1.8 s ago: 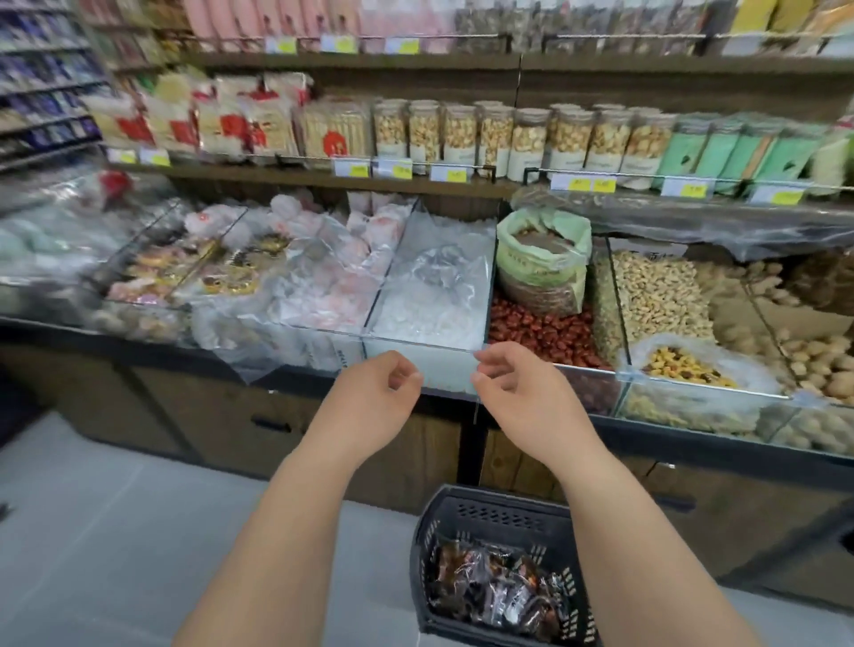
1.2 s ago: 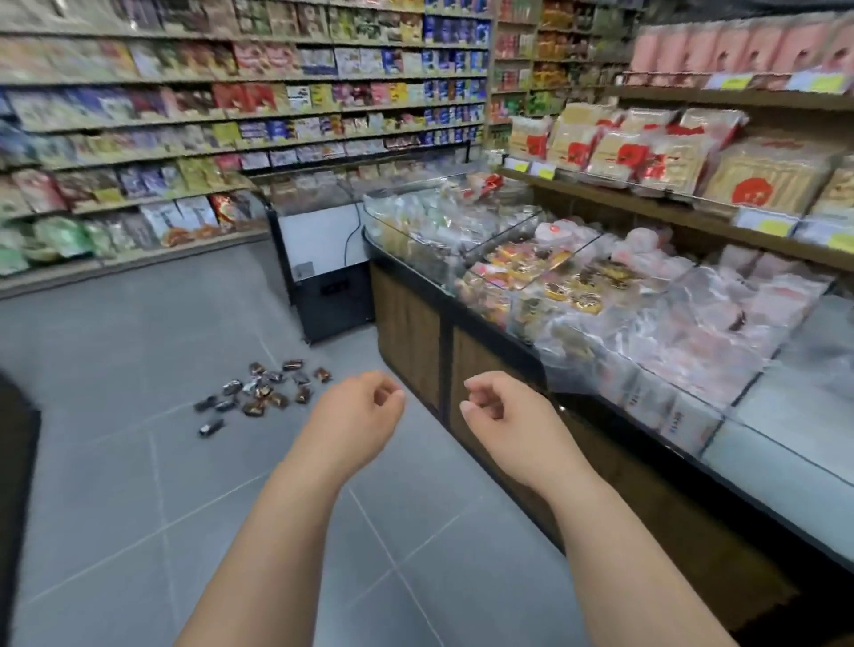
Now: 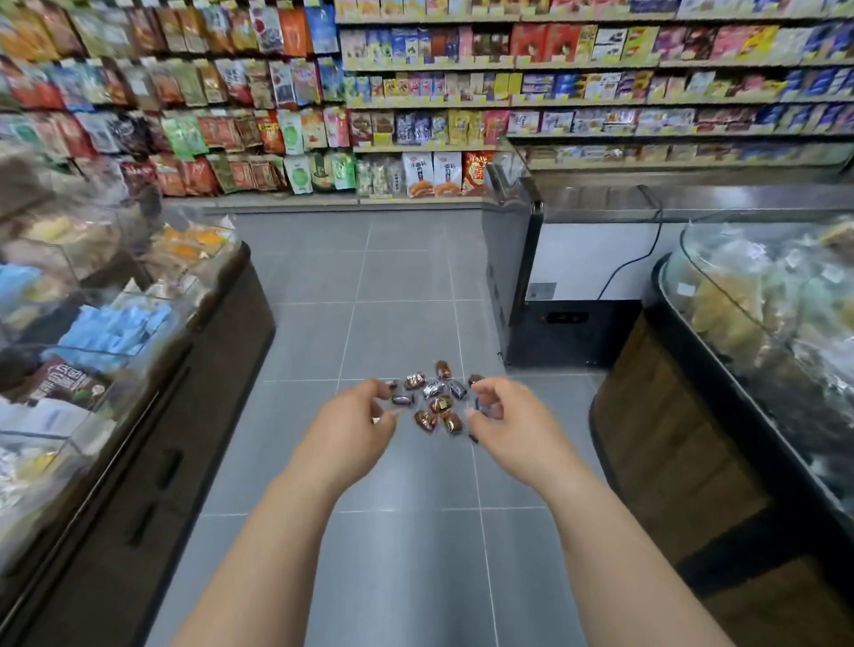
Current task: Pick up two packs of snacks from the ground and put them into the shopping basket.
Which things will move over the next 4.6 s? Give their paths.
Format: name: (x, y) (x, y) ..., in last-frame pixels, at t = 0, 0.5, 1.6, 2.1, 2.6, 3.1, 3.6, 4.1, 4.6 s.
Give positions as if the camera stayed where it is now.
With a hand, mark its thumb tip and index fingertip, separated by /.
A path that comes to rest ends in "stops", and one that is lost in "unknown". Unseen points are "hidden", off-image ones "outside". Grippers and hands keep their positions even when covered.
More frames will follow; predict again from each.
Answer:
dark snack pack in clear wrapper: (386, 420) (386, 420) (386, 420) (386, 420) (386, 420) (387, 417) (391, 396) (388, 285) (389, 180)
brown snack pack in clear wrapper: (426, 420) (426, 420) (426, 420) (426, 420) (426, 420) (422, 419) (419, 394) (414, 284) (427, 179)
left hand: (392, 403)/(391, 388) (362, 298)/(364, 293) (386, 268)/(386, 268) (386, 321)/(387, 320) (384, 396)/(386, 391) (386, 423)/(389, 410) (390, 397)/(388, 387) (387, 287)/(382, 275) (389, 184)/(382, 170)
right hand: (466, 405)/(467, 386) (406, 306)/(409, 298) (419, 272)/(420, 271) (414, 324)/(419, 321) (418, 398)/(422, 386) (418, 425)/(424, 408) (414, 398)/(424, 384) (409, 289)/(418, 272) (419, 186)/(431, 164)

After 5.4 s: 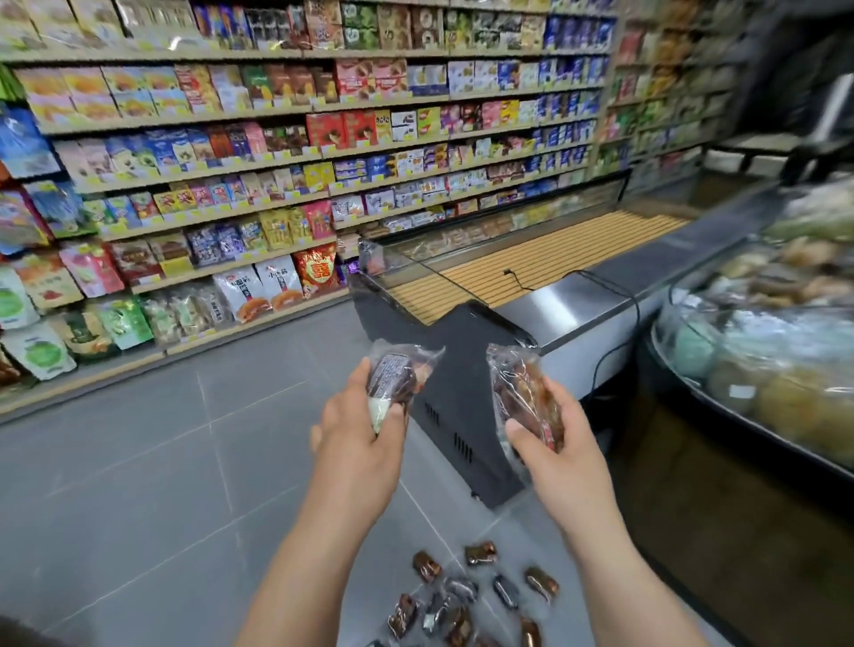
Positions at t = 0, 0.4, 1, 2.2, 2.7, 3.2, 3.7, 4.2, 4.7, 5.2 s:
dark snack pack in clear wrapper: (395, 383) (632, 463) hidden hidden hidden hidden hidden hidden hidden hidden
brown snack pack in clear wrapper: (524, 399) (799, 561) hidden hidden hidden hidden hidden hidden hidden hidden
left hand: (392, 398)/(365, 347) (627, 480)/(605, 409) unknown
right hand: (508, 420)/(533, 370) (771, 585)/(839, 531) unknown

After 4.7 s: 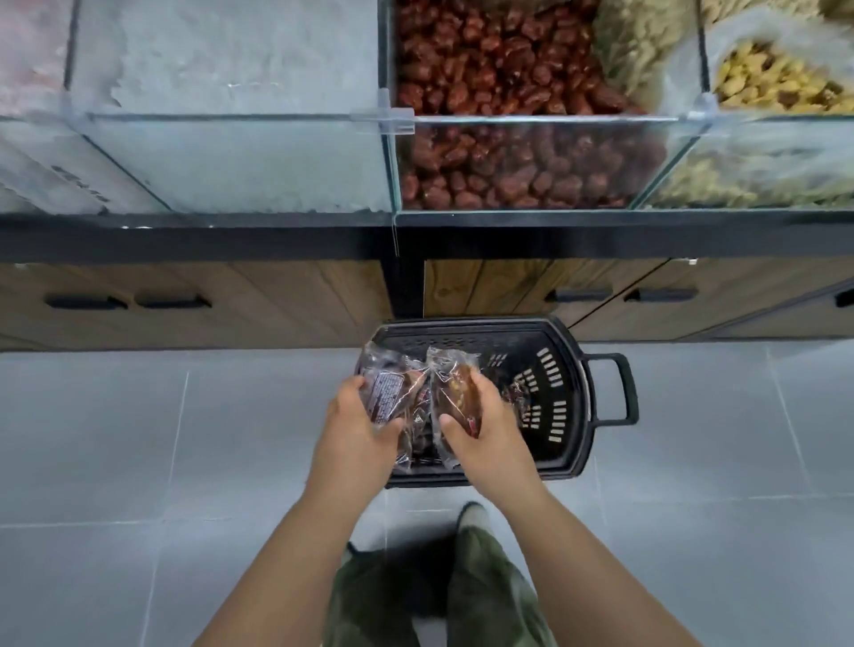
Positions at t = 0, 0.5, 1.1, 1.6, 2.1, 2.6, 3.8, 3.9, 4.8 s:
dark snack pack in clear wrapper: (391, 392) (413, 403) (430, 390) hidden hidden hidden hidden hidden hidden
brown snack pack in clear wrapper: (456, 394) (447, 416) (444, 415) hidden hidden hidden hidden hidden hidden
left hand: (402, 416)/(372, 376) (414, 424)/(394, 405) (408, 406)/(390, 379) (324, 317)/(342, 302) unknown
right hand: (441, 413)/(467, 361) (439, 430)/(458, 404) (439, 411)/(451, 398) (390, 353)/(387, 326) unknown

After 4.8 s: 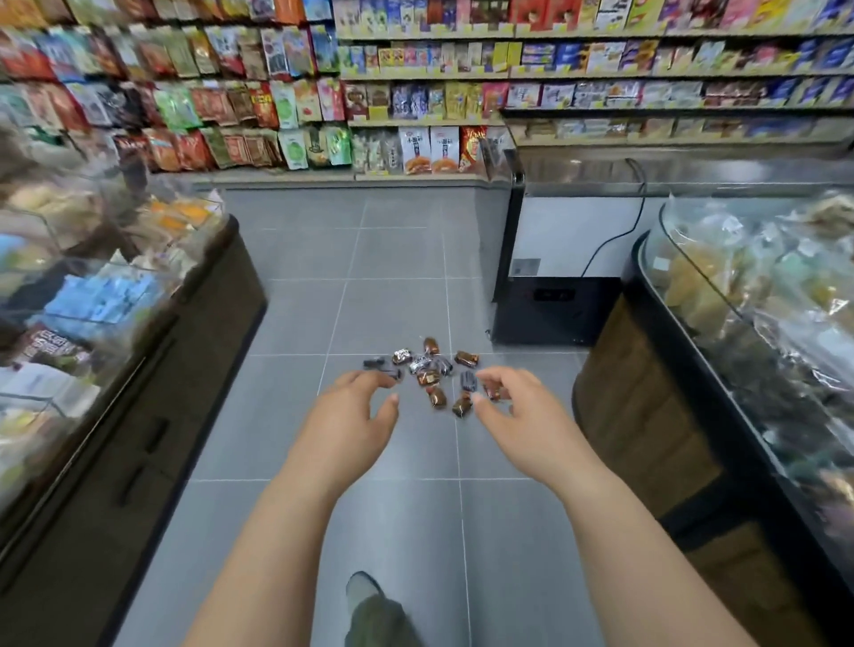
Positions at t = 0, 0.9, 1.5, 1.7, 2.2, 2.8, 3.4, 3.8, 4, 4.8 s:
dark snack pack in clear wrapper: (392, 374) (392, 374) (392, 374) (392, 374) (392, 374) (394, 372) (399, 350) (401, 274) (398, 226) (398, 121)
brown snack pack in clear wrapper: (428, 378) (428, 378) (428, 378) (428, 378) (428, 378) (428, 382) (427, 353) (428, 272) (428, 226) (426, 117)
left hand: (393, 390)/(393, 375) (374, 222)/(376, 220) (389, 223)/(389, 223) (387, 246)/(387, 243) (389, 330)/(394, 324) (392, 374)/(401, 362) (400, 349)/(398, 338) (406, 272)/(398, 268) (405, 223)/(396, 220) (404, 122)/(395, 119)
right hand: (474, 391)/(470, 372) (412, 222)/(414, 221) (412, 221)/(413, 222) (411, 246)/(415, 248) (420, 326)/(430, 327) (421, 364)/(438, 376) (417, 348)/(434, 347) (420, 273)/(434, 262) (418, 227)/(439, 216) (416, 122)/(437, 104)

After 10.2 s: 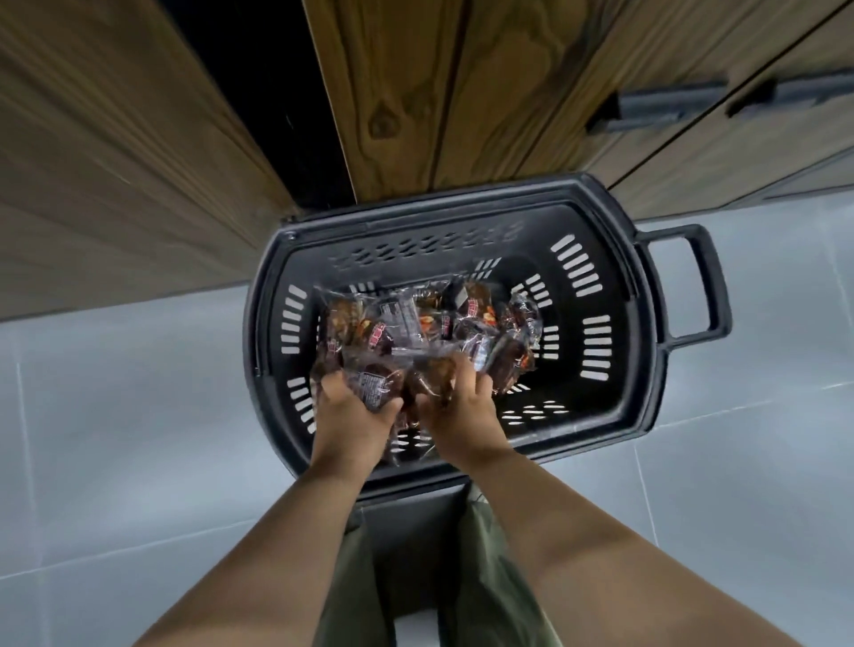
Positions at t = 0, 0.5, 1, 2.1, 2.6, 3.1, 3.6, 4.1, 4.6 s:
dark snack pack in clear wrapper: (375, 384) (377, 410) (377, 410) hidden hidden hidden hidden hidden hidden
brown snack pack in clear wrapper: (432, 379) (432, 397) (432, 397) hidden hidden hidden hidden hidden hidden
left hand: (403, 400)/(356, 375) (337, 263)/(334, 238) unknown
right hand: (417, 397)/(452, 349) (477, 308)/(469, 264) unknown

